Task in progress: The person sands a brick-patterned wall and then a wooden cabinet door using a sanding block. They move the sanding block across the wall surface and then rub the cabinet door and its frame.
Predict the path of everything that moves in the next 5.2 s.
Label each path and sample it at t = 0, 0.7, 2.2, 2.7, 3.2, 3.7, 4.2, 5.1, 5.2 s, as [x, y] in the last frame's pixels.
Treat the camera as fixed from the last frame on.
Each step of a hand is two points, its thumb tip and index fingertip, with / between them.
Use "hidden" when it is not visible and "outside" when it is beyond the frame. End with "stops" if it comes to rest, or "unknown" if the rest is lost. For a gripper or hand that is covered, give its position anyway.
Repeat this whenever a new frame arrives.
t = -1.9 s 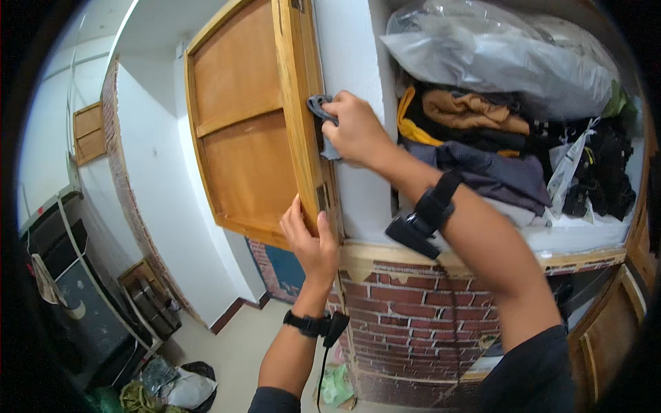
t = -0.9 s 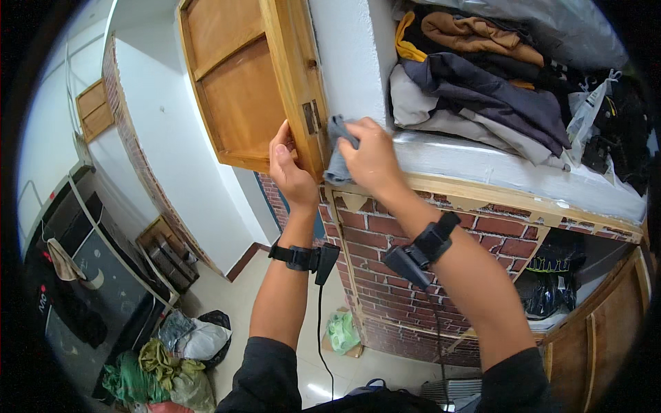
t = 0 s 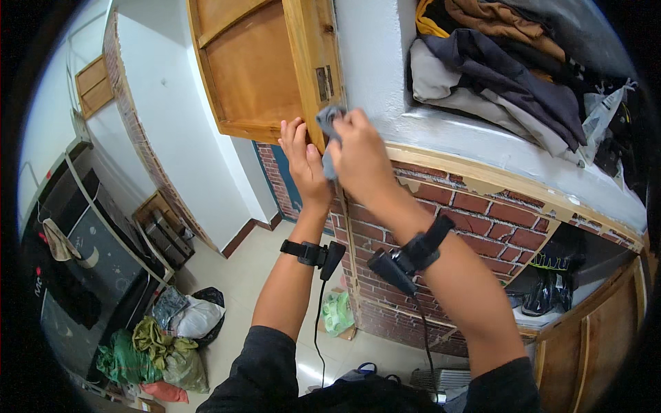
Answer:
grey cloth: [329, 132] [330, 138] [490, 173] [560, 194] [500, 172] [586, 204] [463, 162] [406, 152] [463, 166]
left hand: [310, 145]/[305, 123] [310, 145]/[304, 121] [417, 184]/[417, 156] [431, 184]/[439, 162] [429, 183]/[436, 160] [433, 185]/[442, 161] [393, 189]/[385, 162] [365, 184]/[351, 160] [369, 184]/[357, 157]
right hand: [340, 139]/[338, 129] [343, 146]/[347, 145] [499, 184]/[498, 173] [561, 204]/[561, 194] [490, 186]/[493, 178] [588, 214]/[586, 202] [455, 177]/[453, 165] [401, 164]/[404, 156] [476, 172]/[474, 162]

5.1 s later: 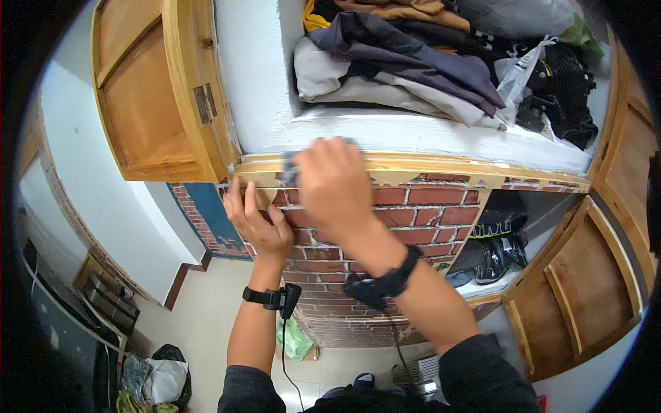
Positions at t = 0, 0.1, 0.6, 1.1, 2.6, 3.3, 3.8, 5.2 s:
grey cloth: [305, 160] [369, 160] [340, 148] [335, 139] [325, 139] [490, 154] [265, 148] [471, 174]
left hand: [270, 204]/[251, 182] [275, 204]/[255, 177] [278, 202]/[254, 177] [273, 202]/[252, 177] [277, 204]/[253, 178] [278, 205]/[254, 178] [283, 202]/[258, 183] [284, 203]/[261, 178]
right hand: [301, 174]/[303, 165] [386, 163]/[381, 154] [322, 171]/[320, 158] [301, 161]/[304, 160] [293, 168]/[295, 164] [498, 161]/[494, 149] [239, 185]/[239, 176] [467, 195]/[457, 180]

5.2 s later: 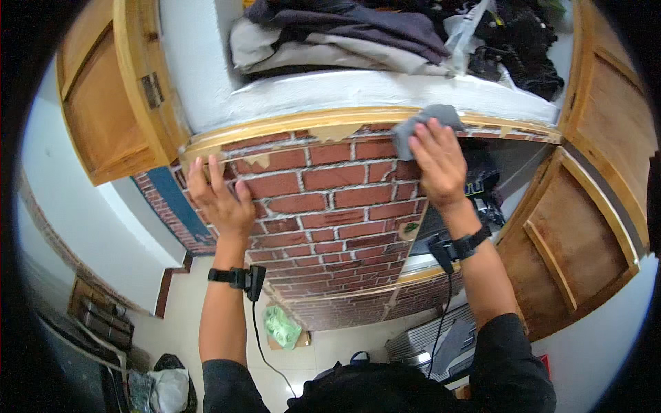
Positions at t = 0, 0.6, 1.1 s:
grey cloth: [423, 126] [289, 149] [202, 143]
left hand: [238, 178]/[211, 156] [233, 186]/[217, 182] [241, 184]/[219, 185]
right hand: [423, 148]/[409, 133] [295, 177]/[277, 163] [214, 182]/[200, 168]

